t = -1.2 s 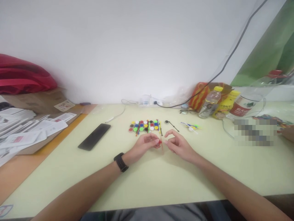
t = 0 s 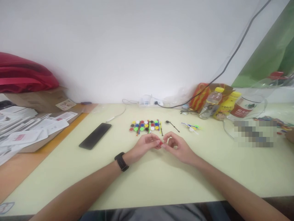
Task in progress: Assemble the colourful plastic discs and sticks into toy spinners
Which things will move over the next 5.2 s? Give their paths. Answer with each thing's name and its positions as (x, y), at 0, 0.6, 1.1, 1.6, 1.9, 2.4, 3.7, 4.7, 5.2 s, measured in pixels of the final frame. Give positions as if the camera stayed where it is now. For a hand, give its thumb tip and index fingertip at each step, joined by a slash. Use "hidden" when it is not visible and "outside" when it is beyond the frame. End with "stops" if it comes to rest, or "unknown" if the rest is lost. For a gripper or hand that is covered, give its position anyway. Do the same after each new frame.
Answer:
right hand: (163, 146)/(165, 143) (166, 146)/(166, 135) (163, 146)/(164, 140) (168, 144)/(166, 140) (165, 144)/(166, 140) (167, 142)/(168, 131) (171, 137)/(170, 139) (180, 126)/(173, 128) (162, 144)/(162, 142)

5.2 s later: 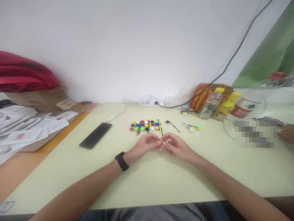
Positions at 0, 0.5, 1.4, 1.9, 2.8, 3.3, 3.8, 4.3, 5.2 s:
red plastic spinner: (162, 145) (166, 151) hidden hidden hidden (190, 132) stops
left hand: (162, 143)/(161, 143) (165, 151)/(163, 146) (165, 148)/(163, 149) (165, 149)/(163, 150) stops
right hand: (163, 143)/(162, 142) (165, 146)/(163, 140) (175, 138)/(172, 131) (174, 137)/(173, 132) (173, 138)/(172, 131) (173, 138)/(172, 129) (171, 136)/(170, 128) (172, 136)/(171, 129) (177, 129)/(174, 124)

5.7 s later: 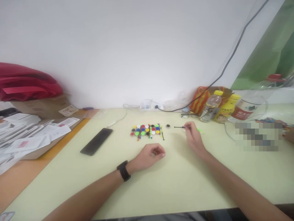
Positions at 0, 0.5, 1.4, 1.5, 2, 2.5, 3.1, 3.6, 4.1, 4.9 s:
black plastic disc: (168, 126) (168, 126) (169, 130) (171, 137) (173, 146) (162, 148) (162, 150) (161, 148) (160, 147) (162, 144)
black plastic stick: (181, 127) (174, 124) (176, 132) (177, 137) (184, 141) (170, 146) (158, 149) (157, 150) (158, 150) (164, 148)
left hand: (167, 155)/(165, 156) (166, 155)/(165, 156) (167, 154)/(165, 155) (166, 153)/(164, 153) (166, 156)/(165, 145) (163, 154)/(165, 147) (168, 155)/(163, 150) (166, 152)/(165, 150) (164, 150)/(161, 150) (163, 147)/(161, 144)
right hand: (187, 127)/(185, 128) (176, 135)/(173, 129) (176, 133)/(181, 141) (178, 131)/(188, 141) (181, 130)/(194, 138) (173, 142)/(180, 151) (166, 151)/(167, 151) (166, 150)/(167, 152) (168, 148)/(167, 150) (170, 145)/(169, 132)

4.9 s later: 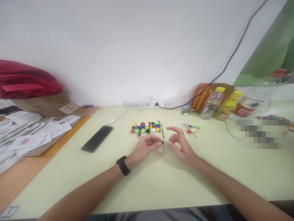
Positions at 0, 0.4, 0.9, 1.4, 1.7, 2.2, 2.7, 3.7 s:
right hand: (169, 142)/(169, 130) (168, 141)/(171, 142) (169, 142)/(169, 142) (174, 138)/(176, 145) (164, 146)/(166, 144) (170, 143)/(171, 151) (168, 142)/(167, 136) (166, 147)/(164, 146)

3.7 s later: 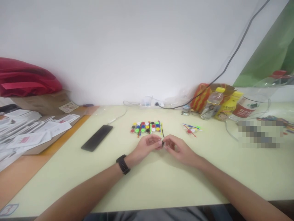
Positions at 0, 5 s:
black plastic disc: (163, 143) (182, 130)
black plastic stick: (163, 144) (183, 129)

